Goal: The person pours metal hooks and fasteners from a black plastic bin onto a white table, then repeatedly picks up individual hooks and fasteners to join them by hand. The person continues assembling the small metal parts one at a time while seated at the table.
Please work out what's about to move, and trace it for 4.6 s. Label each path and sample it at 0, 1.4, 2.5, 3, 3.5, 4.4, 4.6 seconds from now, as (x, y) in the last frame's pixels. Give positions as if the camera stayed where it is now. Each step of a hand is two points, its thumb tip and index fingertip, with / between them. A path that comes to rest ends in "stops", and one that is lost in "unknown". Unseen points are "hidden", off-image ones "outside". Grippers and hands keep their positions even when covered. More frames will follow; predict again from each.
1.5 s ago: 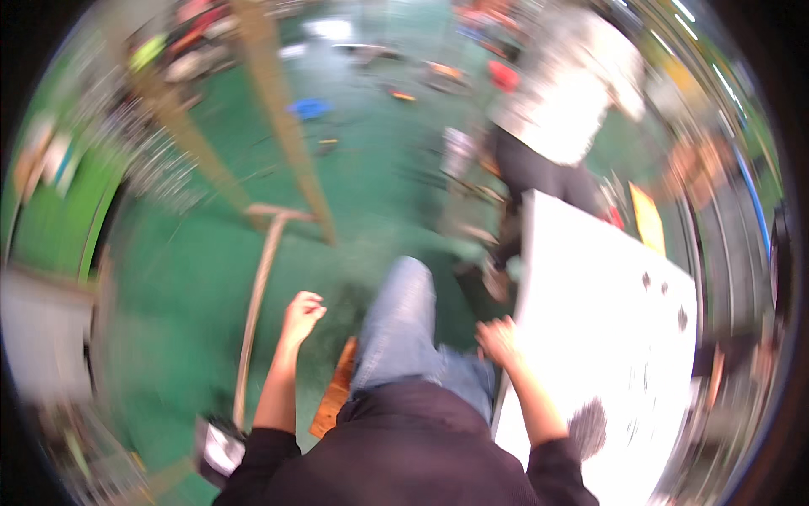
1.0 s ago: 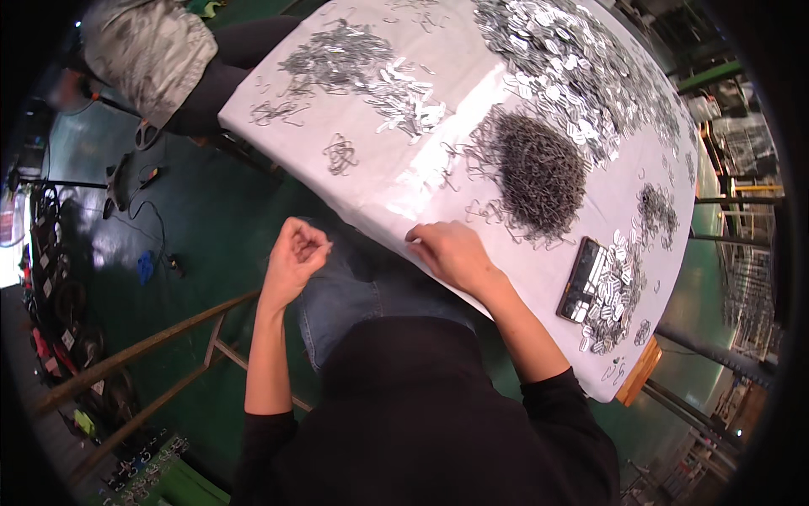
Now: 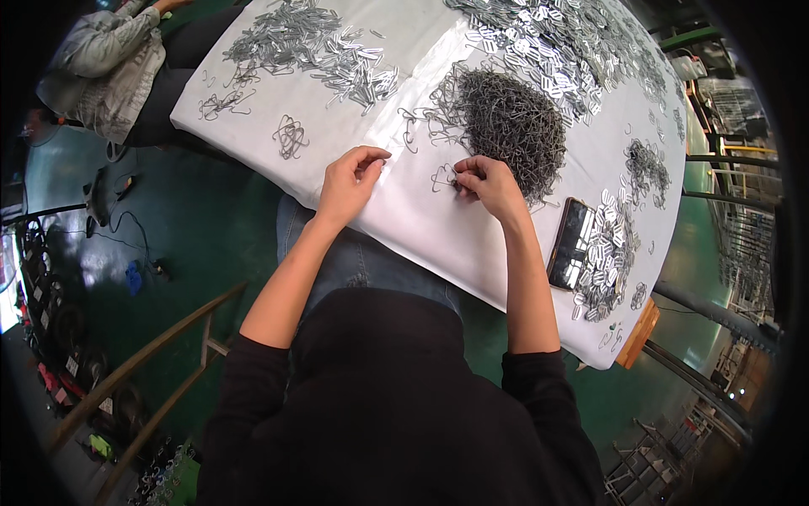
chain of metal hooks and fasteners: (453, 177) (450, 218) hidden hidden (401, 142) (428, 163) (409, 176)
left hand: (378, 163)/(384, 155) (443, 211)/(452, 225) (369, 119)/(374, 108) (383, 89)/(381, 84) (384, 133)/(384, 125) (341, 98)/(334, 93) (342, 101)/(337, 99)
right hand: (457, 172)/(457, 175) (464, 224)/(450, 214) (488, 233)/(490, 219) (486, 234)/(488, 220) (417, 141)/(413, 143) (432, 152)/(431, 153) (413, 166)/(412, 168)

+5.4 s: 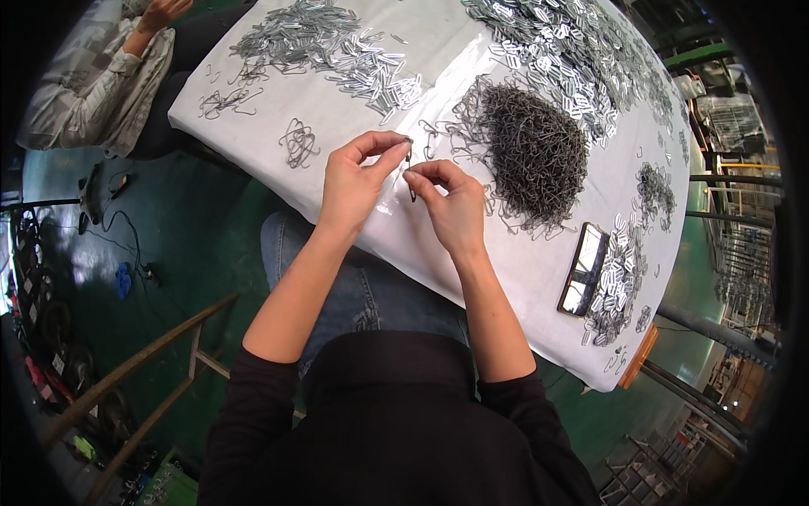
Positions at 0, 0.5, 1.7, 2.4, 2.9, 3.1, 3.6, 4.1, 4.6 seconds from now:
chain of metal hooks and fasteners: (411, 181) (388, 162) (468, 165) (426, 163) (418, 133) (403, 129) (424, 147) (450, 133) (516, 141)
flat silver slotted fastener: (408, 149) (392, 139) hidden hidden hidden hidden hidden hidden hidden
flat silver slotted fastener: hidden hidden hidden (436, 124) (424, 106) (408, 103) (426, 125) (447, 124) hidden
dark wire hook: hidden hidden hidden hidden (469, 200) (452, 187) (453, 148) (465, 117) (522, 130)
left hand: (404, 147)/(404, 142) (389, 145)/(390, 138) (381, 108)/(381, 97) (433, 126)/(432, 123) (419, 113)/(417, 106) (403, 109)/(404, 100) (417, 136)/(421, 123) (435, 140)/(443, 117) (423, 100)/(424, 77)
right hand: (410, 175)/(414, 171) (445, 145)/(453, 139) (470, 147)/(470, 148) (434, 160)/(436, 159) (478, 188)/(483, 186) (451, 188)/(464, 191) (461, 149)/(454, 151) (469, 124)/(466, 121) (504, 151)/(512, 146)

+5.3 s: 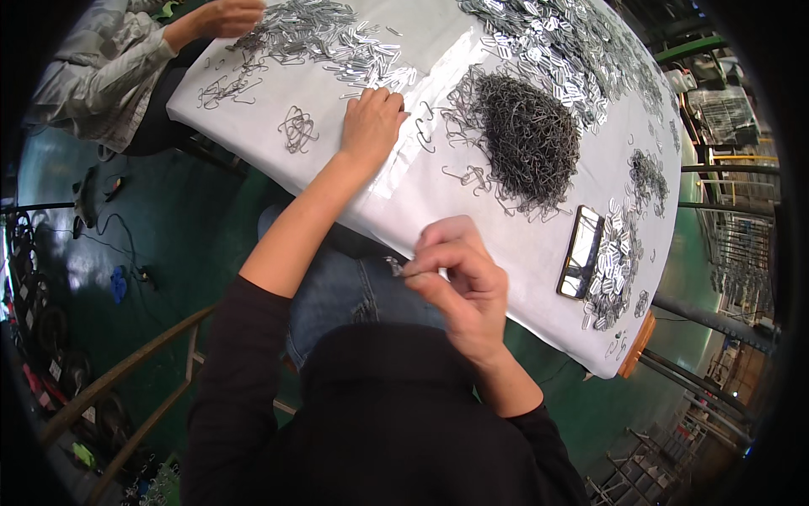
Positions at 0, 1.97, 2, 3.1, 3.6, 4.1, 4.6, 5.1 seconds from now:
chain of metal hooks and fasteners: (397, 267) (341, 247) (340, 247) (346, 245) (353, 237) (356, 240) (374, 251) (372, 247)
flat silver slotted fastener: hidden (334, 231) (334, 231) (346, 245) (352, 235) hidden hidden hidden
dark wire hook: hidden hidden hidden (452, 131) (370, 226) (376, 229) (376, 246) hidden
flat silver slotted fastener: hidden hidden hidden hidden hidden hidden (369, 116) (374, 230)
left hand: (404, 116)/(397, 112) (331, 233)/(331, 223) (332, 234)/(332, 223) (343, 251)/(342, 240) (348, 244)/(344, 226) (337, 177)/(334, 165) (372, 123)/(366, 115) (369, 236)/(370, 227)
right hand: (404, 282)/(406, 269) (344, 252)/(348, 246) (344, 253)/(348, 246) (449, 151)/(456, 147) (371, 232)/(387, 207) (380, 236)/(402, 225) (381, 251)/(398, 242) (379, 249)/(397, 240)

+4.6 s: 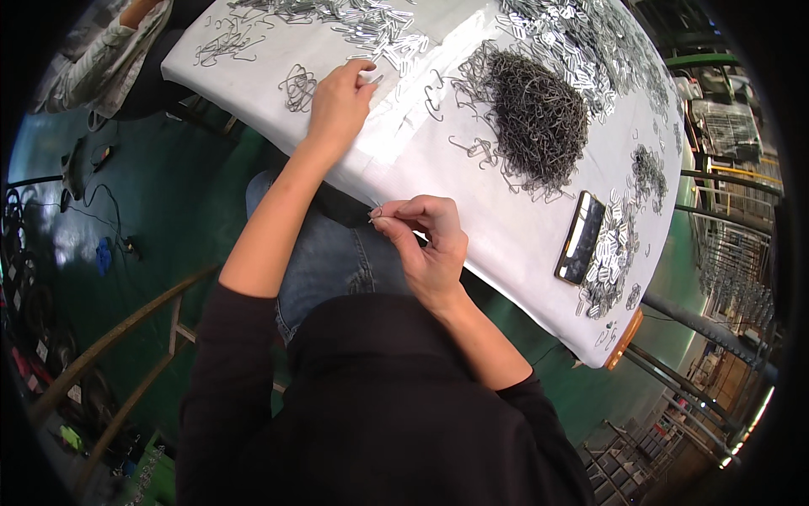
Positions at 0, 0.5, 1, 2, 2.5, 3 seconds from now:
chain of metal hooks and fasteners: (375, 216) (375, 212) (367, 207) (378, 203) (379, 201) (388, 205)
flat silver slotted fastener: (375, 80) (378, 193) (365, 202) (376, 201) hidden hidden
left hand: (378, 87)/(373, 79) (373, 200)/(373, 190) (359, 212)/(359, 199) (369, 211)/(366, 201) (372, 125)/(369, 114) (374, 95)/(367, 88)
right hand: (384, 217)/(402, 208) (382, 215)/(402, 205) (483, 184)/(488, 181) (390, 188)/(391, 189) (390, 197)/(397, 192) (389, 207)/(396, 203)

